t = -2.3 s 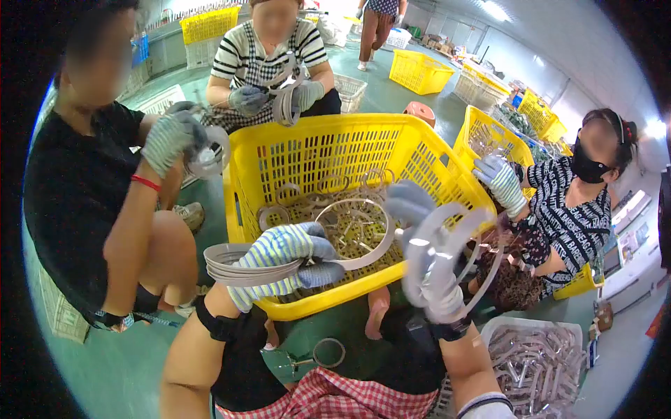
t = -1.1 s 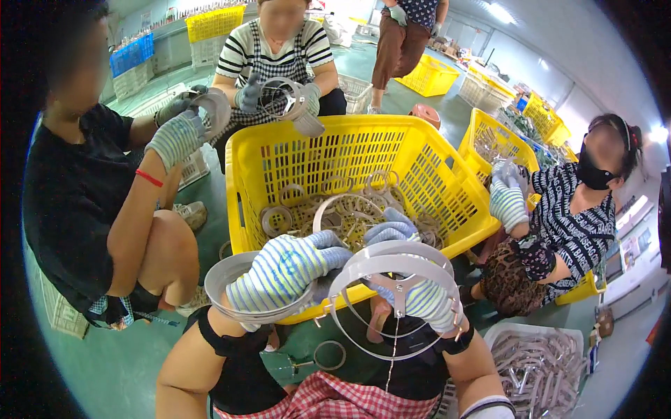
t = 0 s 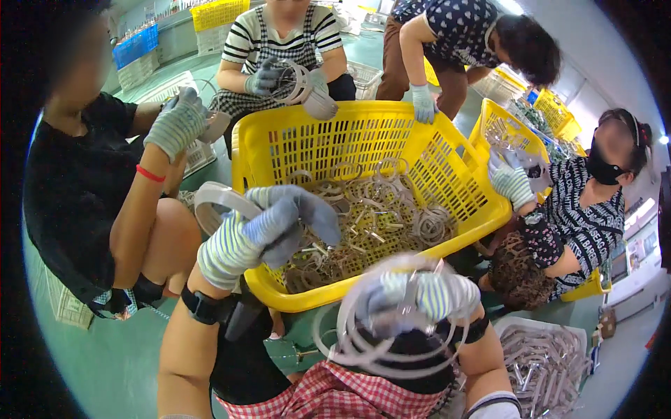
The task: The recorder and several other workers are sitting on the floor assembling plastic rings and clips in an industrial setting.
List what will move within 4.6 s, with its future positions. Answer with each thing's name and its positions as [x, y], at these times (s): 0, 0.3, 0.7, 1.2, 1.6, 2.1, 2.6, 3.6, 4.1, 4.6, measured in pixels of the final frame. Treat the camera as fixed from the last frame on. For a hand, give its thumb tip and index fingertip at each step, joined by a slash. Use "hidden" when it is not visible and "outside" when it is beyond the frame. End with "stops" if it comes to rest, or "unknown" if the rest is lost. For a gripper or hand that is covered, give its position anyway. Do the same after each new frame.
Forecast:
stack of grey plastic rings: [223, 206] [240, 209] [317, 267] [331, 253] [258, 257] [219, 205] [226, 219] [232, 230] [236, 222] [220, 198]
three-prong metal clip with rings: [396, 314] [421, 304] [397, 243] [418, 228] [455, 202] [379, 221] [382, 208] [380, 203] [403, 199] [457, 201]
grey plastic ring: hidden hidden hidden hidden [376, 216] [325, 162] [337, 168] [350, 177] [374, 171] [424, 152]
left hand: [298, 203]/[324, 231] [322, 219]/[319, 250] [328, 347]/[374, 328] [368, 316]/[385, 296] [352, 249]/[363, 231] [289, 170]/[306, 169] [313, 201]/[319, 184] [318, 197]/[331, 174] [309, 192]/[323, 181] [280, 165]/[291, 151]
right hand: [414, 305]/[352, 288] [405, 325]/[366, 301] [366, 262]/[345, 240] [367, 245]/[366, 214] [426, 206]/[414, 206] [390, 246]/[389, 217] [400, 231]/[398, 212] [402, 226]/[396, 216] [416, 218]/[403, 228] [486, 237]/[484, 225]

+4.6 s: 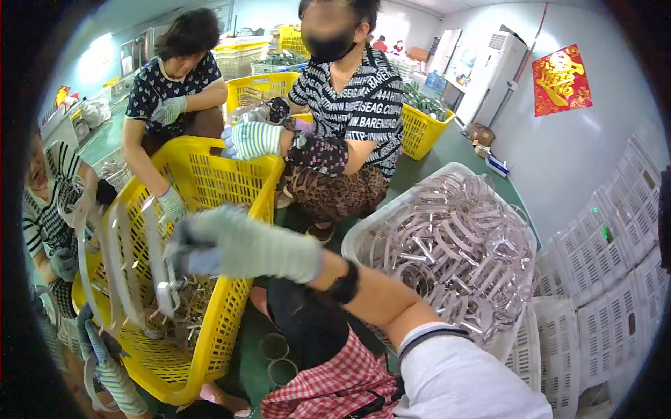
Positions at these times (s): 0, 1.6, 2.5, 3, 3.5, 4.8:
stack of grey plastic rings: [94, 382] [100, 348] [188, 315] [151, 293] [93, 311] [107, 320]
three-prong metal clip with rings: hidden hidden hidden hidden [150, 264] [153, 239]
left hand: [89, 328]/[88, 309] [123, 313]/[128, 301] [203, 333]/[205, 329] [175, 312]/[174, 311] [110, 266]/[122, 262] [140, 310]/[159, 317]
right hand: [186, 258]/[185, 245] [156, 241]/[155, 256] [164, 216]/[159, 230] [162, 215]/[156, 228] [155, 289]/[154, 284] [135, 265]/[134, 271]

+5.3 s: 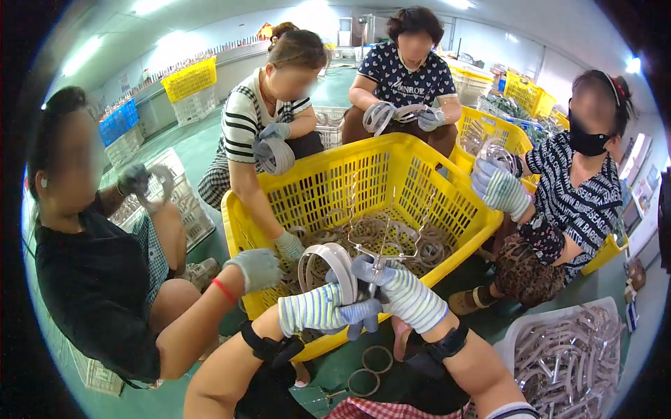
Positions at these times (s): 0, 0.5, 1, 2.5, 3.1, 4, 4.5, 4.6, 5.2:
stack of grey plastic rings: [328, 272] [315, 259] [270, 288] [256, 265] [262, 258] [286, 275] [293, 307] [289, 303] [284, 294]
three-prong metal clip with rings: [383, 246] [404, 241] [440, 229] [404, 234] [397, 224] [376, 239] [373, 249] [379, 242] [381, 237]
grey plastic ring: hidden [344, 251] [359, 222] [343, 205] [372, 195] [366, 219] [365, 244] [370, 235] [377, 229]
left hand: [376, 315]/[374, 325] [364, 291]/[373, 276] [352, 268]/[355, 256] [330, 247]/[324, 225] [318, 226]/[311, 191] [359, 266]/[332, 199] [363, 273]/[354, 232] [364, 270]/[348, 225] [355, 259]/[348, 231]
right hand: [365, 266]/[344, 271] [380, 257]/[367, 256] [415, 228]/[402, 231] [411, 242]/[409, 221] [410, 235]/[402, 255] [391, 251]/[371, 270] [384, 264]/[376, 273] [389, 258]/[382, 265] [398, 250]/[377, 261]

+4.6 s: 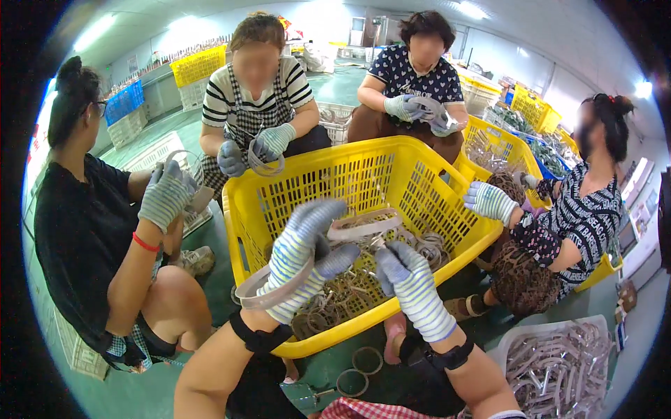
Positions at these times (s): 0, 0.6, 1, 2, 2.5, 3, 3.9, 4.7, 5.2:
stack of grey plastic rings: [273, 287] [268, 277] [273, 280] [274, 289] [242, 237] [236, 232] [215, 233] [255, 257] [234, 244]
three-prong metal clip with rings: [372, 233] [375, 226] [393, 233] [443, 244] [410, 246] [382, 247] [402, 223] [403, 225] [380, 224]
grey plastic ring: [364, 225] [371, 218] [392, 227] [448, 239] [410, 246] [385, 247] [405, 220] [405, 224] [385, 230]
grey plastic ring: hidden hidden hidden [370, 241] [329, 195] [330, 194] [293, 176] [357, 196] [359, 192]
left hand: [355, 259]/[341, 209] [346, 248]/[341, 217] [352, 262]/[340, 254] [343, 275]/[356, 264] [301, 207]/[314, 215] [302, 201]/[312, 200] [269, 181]/[283, 179] [332, 247]/[335, 220] [301, 211]/[306, 185]
right hand: [382, 250]/[374, 257] [392, 241]/[369, 253] [387, 253]/[378, 257] [414, 235]/[407, 228] [393, 253]/[391, 240] [384, 260]/[383, 238] [402, 240]/[408, 219] [410, 239]/[411, 222] [392, 246]/[385, 249]

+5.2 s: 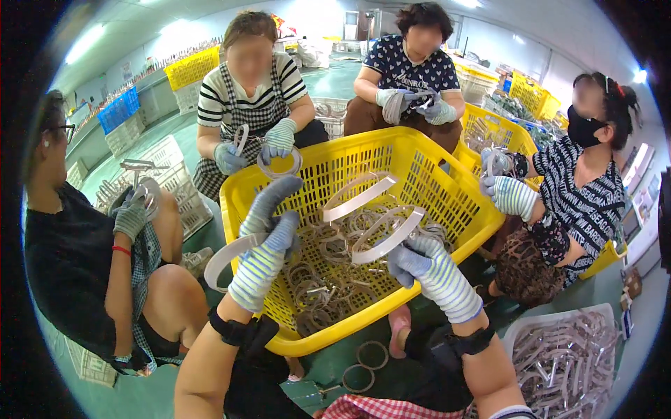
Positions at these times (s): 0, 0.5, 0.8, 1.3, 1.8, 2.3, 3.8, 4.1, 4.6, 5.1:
stack of grey plastic rings: [233, 258] [266, 287] [253, 269] [264, 288] [262, 279] [305, 302] [234, 246] [232, 246] [244, 262] [236, 248]
three-prong metal clip with rings: [383, 228] [380, 229] [380, 225] [381, 228] [380, 227] [402, 269] [357, 254] [370, 234] [380, 223] [379, 220]
grey plastic ring: [388, 235] [386, 233] [385, 231] [385, 233] [384, 234] [392, 282] [364, 255] [377, 237] [391, 224] [391, 223]
grey plastic ring: [360, 196] [364, 206] [364, 199] [368, 209] [371, 206] [415, 254] [338, 249] [351, 226] [366, 212] [365, 210]
grey plastic ring: hidden hidden hidden hidden hidden hidden [320, 207] [324, 207] [337, 196] [335, 192]
left hand: [299, 220]/[303, 191] [334, 245]/[340, 225] [310, 228]/[306, 201] [328, 242]/[336, 221] [326, 238]/[332, 219] [360, 334]/[371, 325] [288, 208]/[299, 200] [291, 209]/[304, 202] [317, 233]/[318, 210] [301, 216]/[310, 203]
right hand: [396, 252]/[388, 253] [391, 248]/[386, 259] [394, 246]/[383, 256] [395, 243]/[384, 252] [398, 240]/[387, 260] [366, 287]/[360, 257] [384, 267]/[385, 248] [393, 248]/[391, 236] [409, 233]/[407, 223] [408, 232]/[403, 225]

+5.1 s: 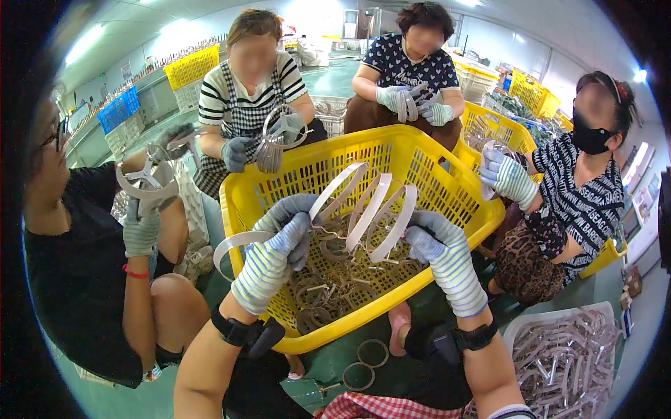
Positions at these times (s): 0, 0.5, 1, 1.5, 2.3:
stack of grey plastic rings: [241, 249] [244, 264] [245, 266] [252, 268] [245, 266]
three-prong metal clip with rings: [382, 220] [383, 219] [385, 220] [380, 228] [359, 242]
grey plastic ring: [393, 223] [395, 222] [396, 225] [391, 236] [369, 247]
grey plastic ring: [368, 211] [370, 208] [376, 209] [372, 215] [346, 236]
grey plastic ring: [339, 193] [340, 194] [354, 196] [354, 199] [326, 223]
left hand: [305, 217]/[314, 203] [315, 230]/[322, 204] [308, 225]/[315, 200] [314, 224]/[325, 210] [307, 221]/[315, 216]
right hand: [410, 232]/[405, 225] [412, 229]/[406, 223] [416, 230]/[407, 227] [418, 233]/[401, 239] [395, 257]/[389, 255]

